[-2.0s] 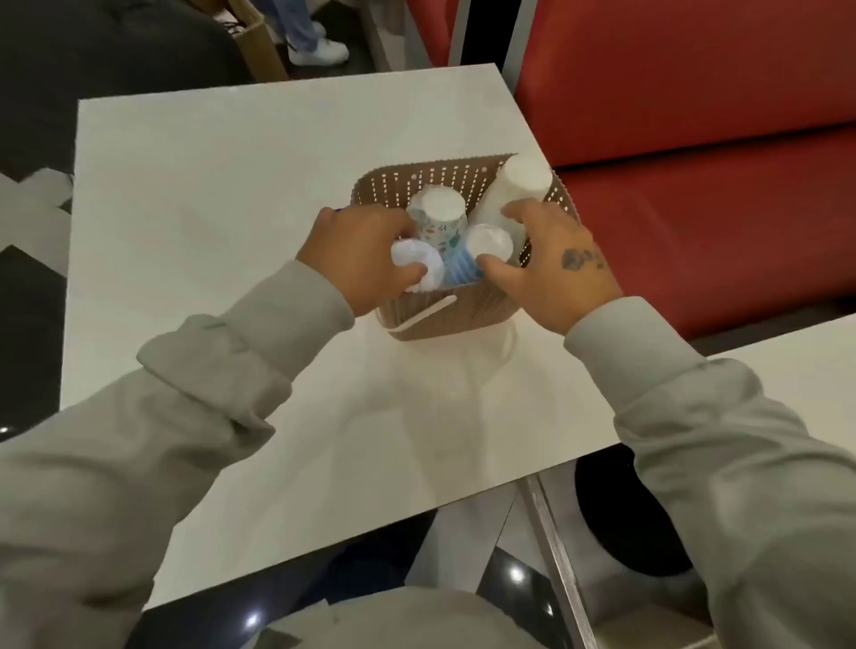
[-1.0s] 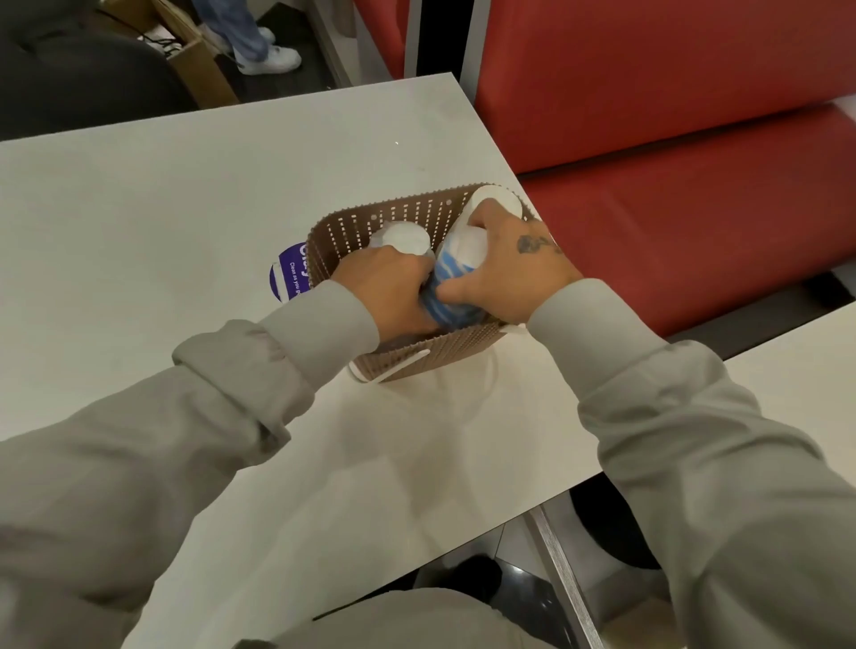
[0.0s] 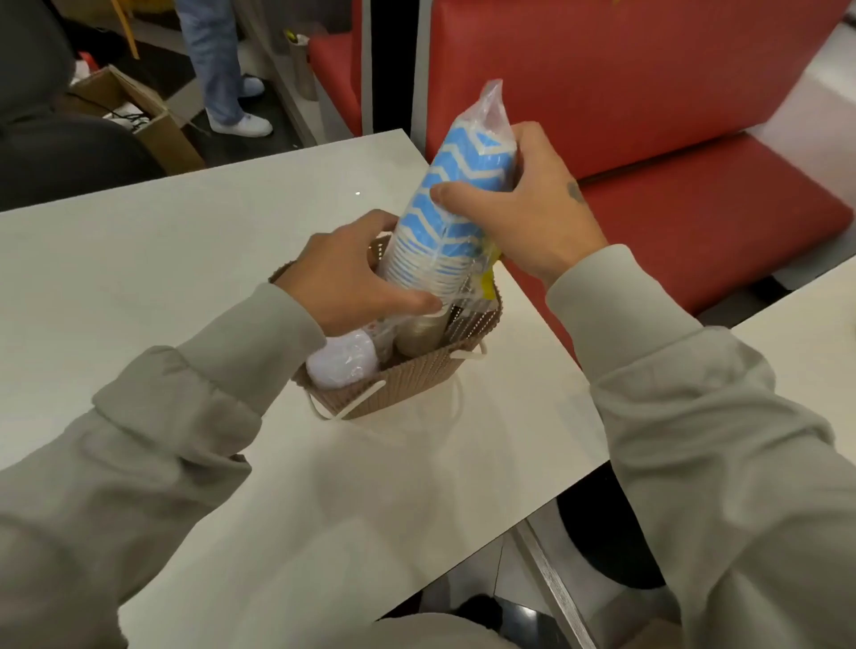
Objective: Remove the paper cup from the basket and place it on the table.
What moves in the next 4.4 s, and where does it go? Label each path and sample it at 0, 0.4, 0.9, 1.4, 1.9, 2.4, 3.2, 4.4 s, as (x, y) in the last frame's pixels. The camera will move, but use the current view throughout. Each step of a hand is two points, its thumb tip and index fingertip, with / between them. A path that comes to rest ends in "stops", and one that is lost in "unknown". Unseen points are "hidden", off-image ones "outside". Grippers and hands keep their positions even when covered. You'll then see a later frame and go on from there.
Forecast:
wrapped stack of blue wave-pattern paper cups: (451, 214) (637, 222) (850, 399) outside outside stops
wrapped stack of plain white paper cups: (421, 332) (421, 332) (421, 332) (421, 332) (421, 332) (421, 332) (427, 291) (469, 216)
left hand: (441, 303)/(416, 231) (609, 317)/(584, 232) (813, 474)/(782, 388) (818, 497)/(782, 426) (768, 453)/(730, 354) (595, 355)/(559, 274) (433, 310)/(419, 255) (471, 314)/(436, 232)
right hand: (441, 185)/(481, 157) (649, 188)/(687, 152) outside outside outside (732, 304)/(767, 261) (430, 288)/(442, 229) (465, 167)/(518, 111)

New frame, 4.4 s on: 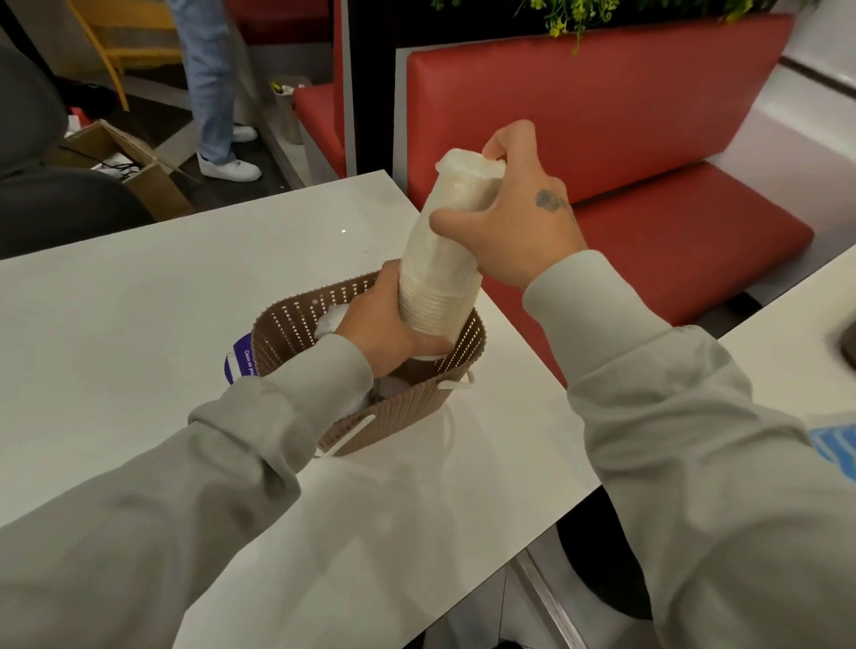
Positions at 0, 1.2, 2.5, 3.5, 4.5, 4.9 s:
wrapped stack of plain white paper cups: (445, 254) outside outside stops
wrapped stack of floral paper cups: (333, 320) (333, 320) (333, 320) (362, 330) (432, 263) (602, 324)
left hand: (455, 345)/(417, 267) outside (782, 483)/(755, 397) (321, 333)/(328, 344) (431, 337)/(408, 277) (569, 403)/(547, 325)
right hand: (439, 210)/(485, 159) outside (823, 434)/(847, 383) (342, 353)/(368, 322) (422, 254)/(447, 231) (624, 325)/(649, 296)

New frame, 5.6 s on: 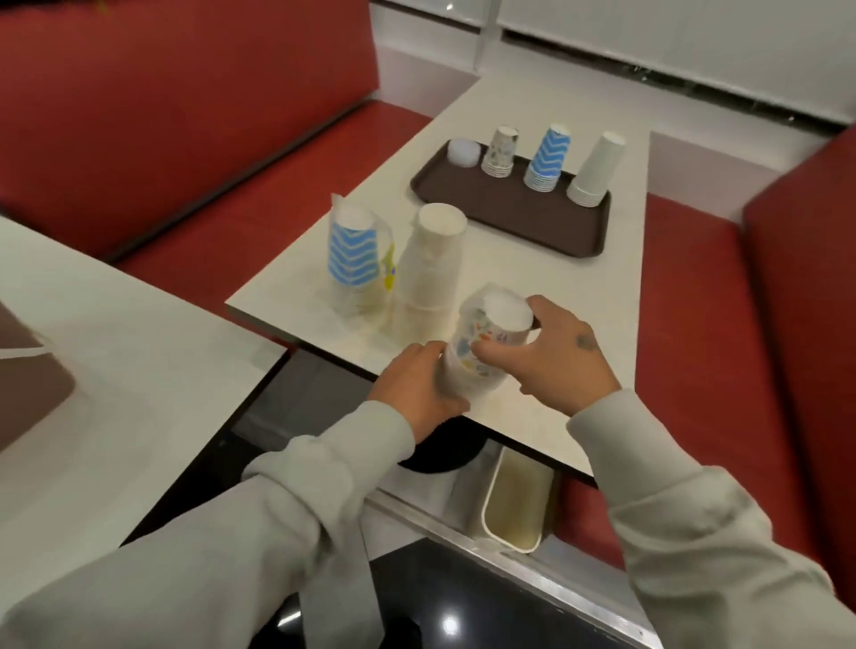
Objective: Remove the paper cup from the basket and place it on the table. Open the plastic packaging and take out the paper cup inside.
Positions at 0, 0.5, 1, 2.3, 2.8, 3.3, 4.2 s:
wrapped stack of floral paper cups: (483, 341) (505, 326) (516, 321) stops
left hand: (468, 404)/(454, 357) (485, 381)/(466, 342) (391, 352)/(374, 321) outside outside outside outside
right hand: (475, 343)/(500, 324) (499, 313)/(535, 305) (385, 311)/(405, 278) outside outside outside outside

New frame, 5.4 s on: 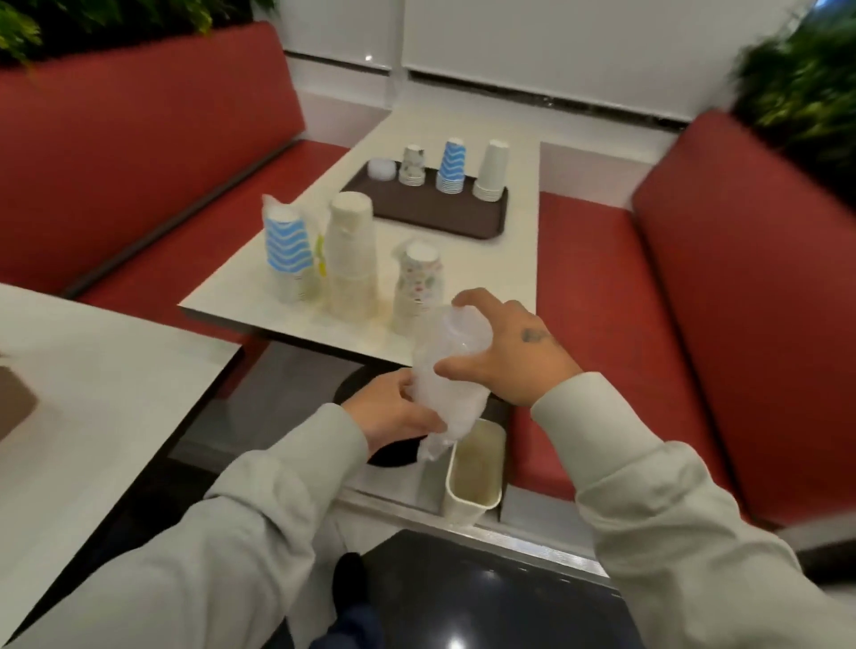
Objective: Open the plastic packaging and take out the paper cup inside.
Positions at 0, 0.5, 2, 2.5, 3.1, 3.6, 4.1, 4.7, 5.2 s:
stack of translucent plastic lids: (451, 371) (502, 306) (490, 288) (486, 283) (504, 290) (496, 293) stops
clear plastic bag with label: (448, 381) (502, 317) (503, 303) (504, 308) (507, 284) (504, 256) (504, 243) (516, 179) (455, 140)
left hand: (448, 432)/(442, 394) (511, 336)/(486, 300) (532, 294)/(476, 251) (532, 271)/(485, 243) (516, 238)/(500, 238) (508, 204)/(493, 206) (514, 188)/(491, 190) (553, 129)/(490, 124) (453, 101)/(432, 102)
right hand: (437, 361)/(451, 299) (496, 288)/(510, 245) (507, 272)/(504, 253) (510, 249)/(503, 260) (527, 212)/(519, 220) (522, 245)/(530, 224) (527, 230)/(546, 220) (546, 165)/(569, 158) (470, 173)/(483, 114)

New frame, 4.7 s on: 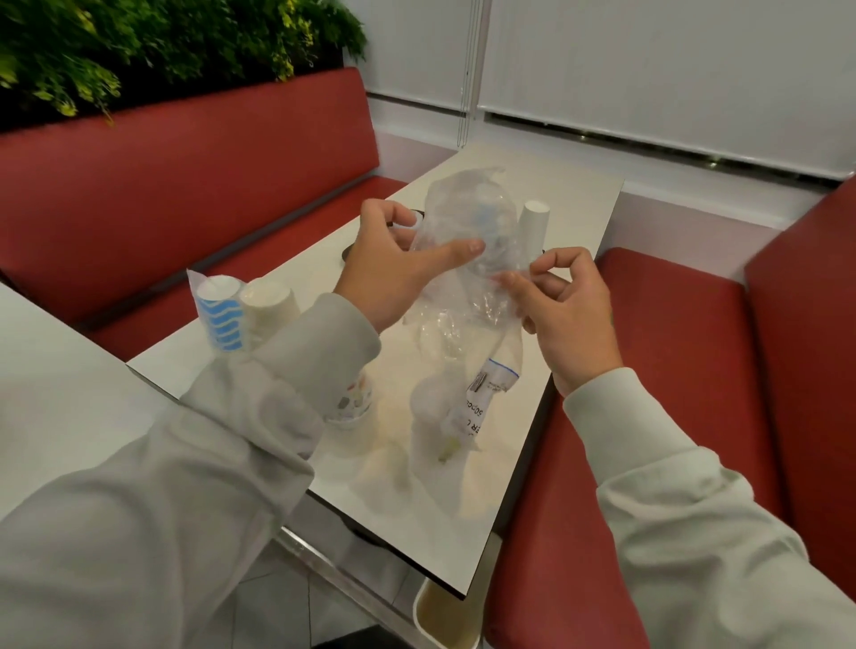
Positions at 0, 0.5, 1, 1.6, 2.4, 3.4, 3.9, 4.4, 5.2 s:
clear plastic bag with label: (467, 288) (396, 221) (404, 245) (456, 333) stops
left hand: (491, 238)/(419, 217) (387, 180)/(374, 176) (383, 238)/(393, 204) (405, 316)/(421, 309) (429, 308)/(446, 284) (411, 395)/(425, 376) (419, 403)/(433, 387) (319, 357)/(324, 344) (357, 449)/(348, 389)
right hand: (504, 277)/(539, 271) (391, 278)/(426, 198) (440, 274)/(434, 249) (438, 351)/(447, 321) (444, 331)/(449, 308) (417, 438)/(432, 384) (426, 443)/(442, 385) (366, 368)/(384, 333) (307, 372)/(321, 369)

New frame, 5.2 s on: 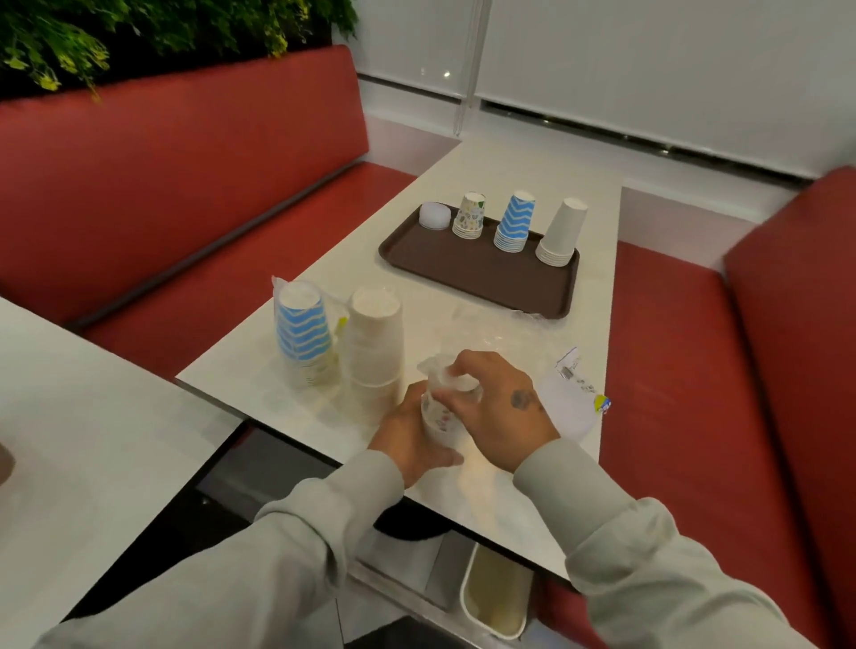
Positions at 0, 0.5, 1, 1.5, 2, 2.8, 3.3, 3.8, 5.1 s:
wrapped stack of floral paper cups: (447, 408) (449, 398) (453, 392) (451, 412) (452, 419) (447, 413) stops
left hand: (463, 458)/(440, 397) (465, 450)/(446, 399) (478, 430)/(451, 390) (473, 416)/(452, 400) (479, 368)/(464, 354) (443, 369)/(442, 373) (431, 363)/(428, 359) (411, 357)/(424, 339) (408, 431)/(416, 433)
right hand: (437, 387)/(448, 382) (454, 358)/(463, 370) (453, 327)/(463, 345) (445, 371)/(446, 368) (456, 335)/(459, 352) (436, 390)/(459, 365) (442, 395)/(445, 348) (444, 408)/(447, 359) (450, 405)/(441, 367)

